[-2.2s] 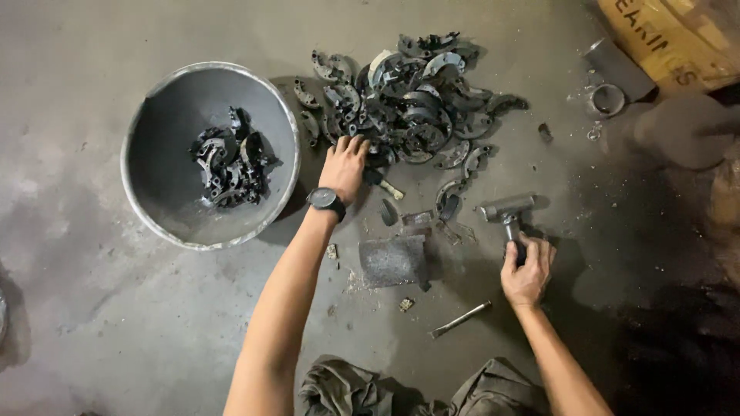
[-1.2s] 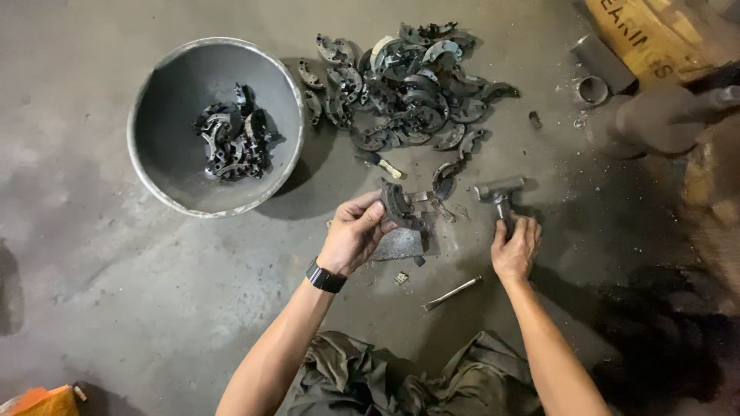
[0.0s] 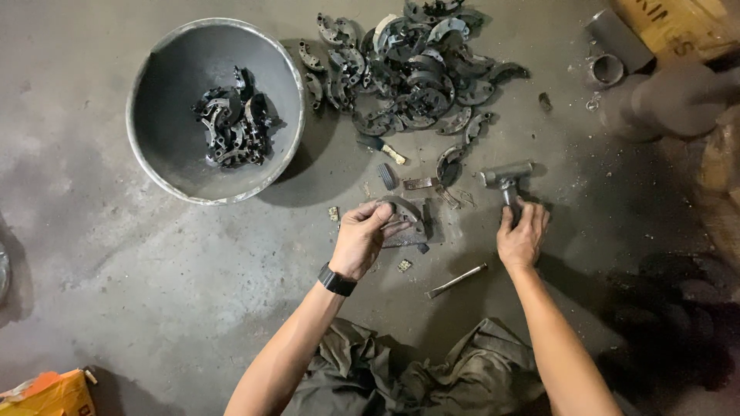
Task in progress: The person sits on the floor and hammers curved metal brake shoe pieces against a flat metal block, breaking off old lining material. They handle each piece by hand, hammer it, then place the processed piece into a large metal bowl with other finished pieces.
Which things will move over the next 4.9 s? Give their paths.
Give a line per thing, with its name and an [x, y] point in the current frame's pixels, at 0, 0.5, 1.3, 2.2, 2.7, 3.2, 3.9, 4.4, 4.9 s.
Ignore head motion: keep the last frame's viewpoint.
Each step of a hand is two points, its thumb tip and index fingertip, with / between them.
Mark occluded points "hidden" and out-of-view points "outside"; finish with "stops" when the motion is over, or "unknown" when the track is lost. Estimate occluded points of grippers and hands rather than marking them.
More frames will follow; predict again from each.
metal hammer: [510, 190] [509, 189] [511, 191] [497, 186] [408, 230] [413, 218] [430, 218] [413, 237] [412, 223]
curved brake shoe: [405, 210] [410, 211] [400, 218] [387, 226] [387, 236] [386, 237] [390, 231] [389, 235] [383, 235]
left hand: [385, 209]/[393, 209] [392, 213]/[399, 203] [394, 222]/[394, 209] [393, 240]/[386, 229] [392, 242]/[383, 234] stops
right hand: [506, 207]/[519, 201] [505, 208]/[518, 199] [508, 208]/[521, 201] [496, 204]/[502, 197] [416, 238]/[424, 217] [414, 230]/[419, 211] [427, 234]/[432, 221] [421, 249]/[424, 245] [416, 235]/[421, 216]

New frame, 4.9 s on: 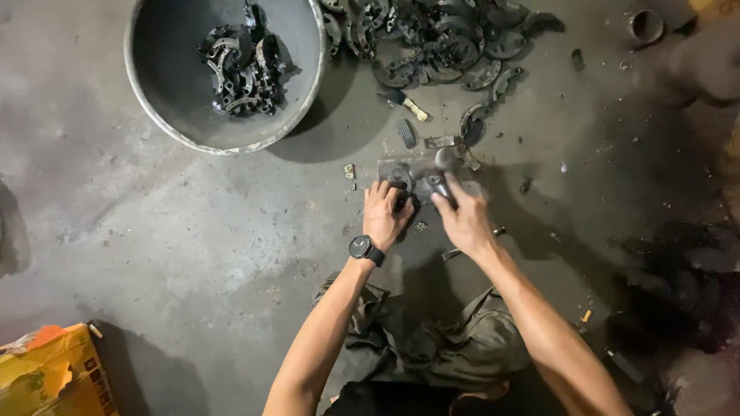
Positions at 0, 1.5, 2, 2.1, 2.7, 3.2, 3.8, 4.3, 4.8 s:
metal hammer: [441, 179] [555, 170] [576, 189] stops
curved brake shoe: [404, 191] [399, 188] [453, 222] [465, 219] [471, 190] [436, 178] stops
flat metal block: [410, 179] [410, 179] [410, 179] [410, 179] [395, 187] [399, 184] [392, 184] stops
steel chisel: [472, 244] [472, 244] [472, 244] [472, 244] [472, 244] [472, 244] [481, 245] [468, 204] [469, 136]
left hand: [411, 201]/[403, 194] [383, 202]/[390, 196] [430, 219]/[433, 214] [436, 217]/[437, 193] [388, 217]/[382, 163] [388, 216]/[383, 161] [436, 237]/[438, 220] [422, 221]/[432, 212] [420, 156]/[425, 145]
right hand: [438, 192]/[445, 172] [539, 187]/[565, 161] [455, 236]/[455, 213] [462, 232]/[461, 214] [472, 197]/[479, 188] [446, 186]/[447, 175] [483, 244]/[476, 228] [453, 198]/[451, 191] [440, 177]/[436, 168]

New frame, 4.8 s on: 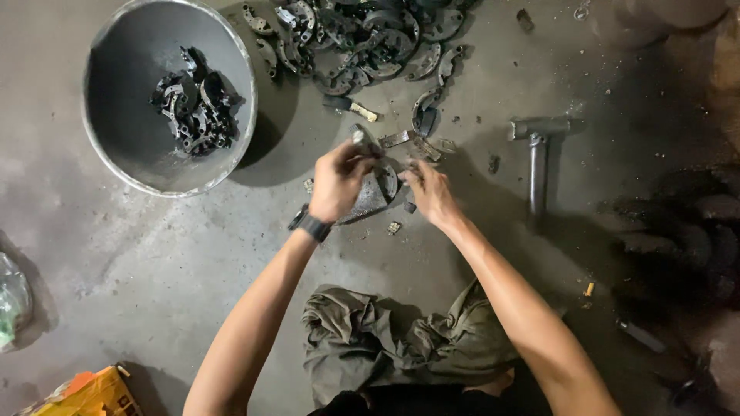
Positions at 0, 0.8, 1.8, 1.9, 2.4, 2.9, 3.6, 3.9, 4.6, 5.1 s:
metal hammer: [538, 161] [537, 151] [478, 161] [481, 153] [481, 149] [472, 152] [461, 129] [451, 128] [477, 166] [475, 170]
steel chisel: [367, 144] [420, 142] [430, 156] [429, 153] [404, 130] [408, 135] [408, 129] [404, 132] [415, 160] [417, 164]
left hand: [368, 162]/[371, 150] [401, 169]/[408, 159] [402, 179]/[424, 160] [404, 173]/[422, 158] [385, 154]/[397, 144] [394, 160]/[396, 149] [397, 159]/[408, 147] [394, 164]/[408, 150] [389, 182]/[406, 169] [391, 184]/[412, 169]
right hand: [408, 174]/[407, 165] [522, 171]/[543, 158] [465, 182]/[470, 167] [464, 179]/[471, 161] [465, 177]/[469, 165] [457, 181]/[459, 169] [453, 154]/[460, 138] [445, 146]/[453, 130] [464, 194]/[466, 181] [462, 200]/[464, 185]

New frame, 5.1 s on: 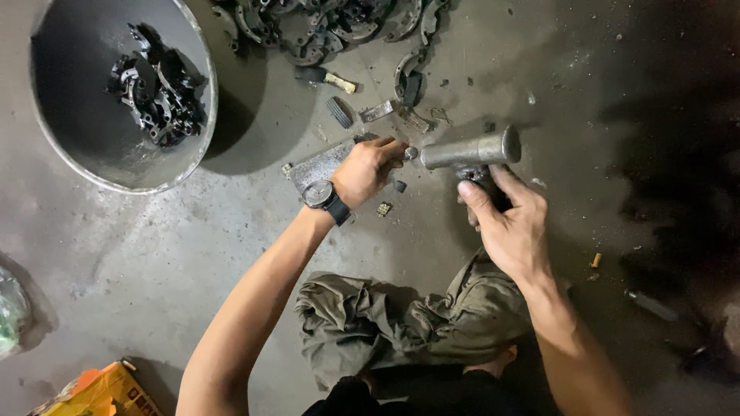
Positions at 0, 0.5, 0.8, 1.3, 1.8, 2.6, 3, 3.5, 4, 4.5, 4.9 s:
metal hammer: [472, 165] [474, 168] [476, 171] [471, 180] [466, 181] [467, 182] [474, 174] [463, 178] [465, 181] stops
right hand: [463, 188]/[466, 169] [465, 190]/[468, 170] [465, 191]/[470, 171] [457, 193]/[463, 171] [452, 198]/[458, 179] [454, 201]/[458, 188] [462, 194]/[464, 186] [460, 187]/[464, 179] [458, 199]/[462, 184] stops

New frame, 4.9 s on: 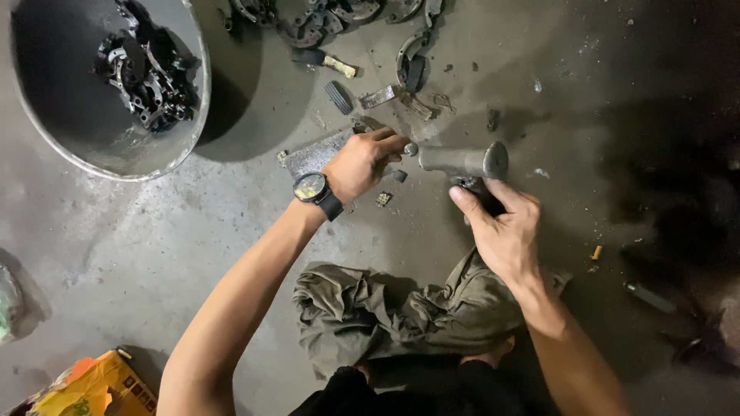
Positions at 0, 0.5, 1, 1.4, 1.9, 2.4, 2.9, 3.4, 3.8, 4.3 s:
metal hammer: [465, 176] [465, 176] [492, 184] [491, 159] [527, 134] [521, 133] [528, 133] stops
curved brake shoe: [364, 125] [364, 125] [364, 125] [364, 125] [357, 127] [365, 154] [361, 181] [350, 190] [356, 194] [369, 200]
steel chisel: [406, 151] [409, 157] [421, 158] [412, 177] [384, 209] [384, 209] [384, 209] hidden hidden hidden
left hand: [385, 163]/[410, 143] [386, 165]/[410, 148] [395, 167]/[421, 150] [406, 195]/[410, 175] [362, 142]/[353, 113] [376, 169]/[367, 140] [376, 201]/[361, 168] [342, 188]/[355, 173] [339, 197]/[367, 178] [350, 208]/[377, 185]
right hand: [456, 193]/[463, 177] [457, 195]/[464, 180] [470, 196]/[475, 189] [472, 171]/[480, 157] [516, 150]/[538, 136] [516, 148]/[535, 129] [520, 147]/[539, 129] stops

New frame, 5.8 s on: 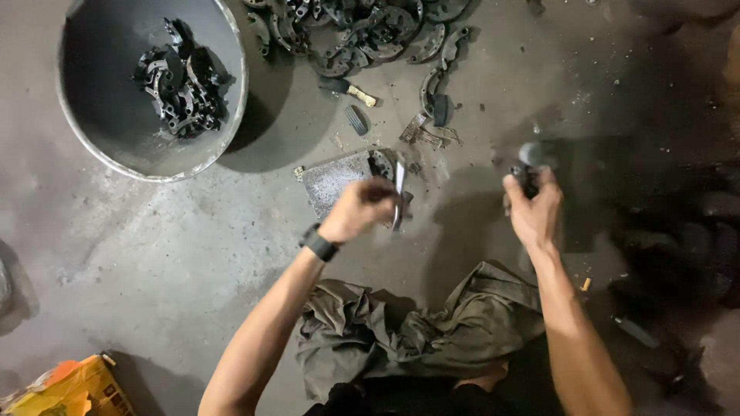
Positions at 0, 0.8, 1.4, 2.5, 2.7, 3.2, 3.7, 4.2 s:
metal hammer: [526, 171] [490, 180] [482, 182] [475, 132] [453, 153] [442, 158] [452, 143] [456, 159]
steel chisel: [398, 194] [410, 141] [413, 142] [412, 148] [403, 152] [392, 154] [403, 147] [400, 137]
left hand: [392, 205]/[399, 197] [403, 154]/[404, 145] [400, 152]/[408, 142] [394, 162]/[412, 143] [396, 161]/[408, 145] [386, 166]/[396, 157] [396, 162]/[409, 153] [387, 153]/[398, 140]
right hand: [510, 180]/[518, 173] [473, 191]/[477, 183] [468, 196]/[470, 186] [463, 153]/[465, 143] [448, 165]/[451, 149] [426, 169]/[426, 148] [443, 163]/[444, 153] [446, 173]/[448, 160]

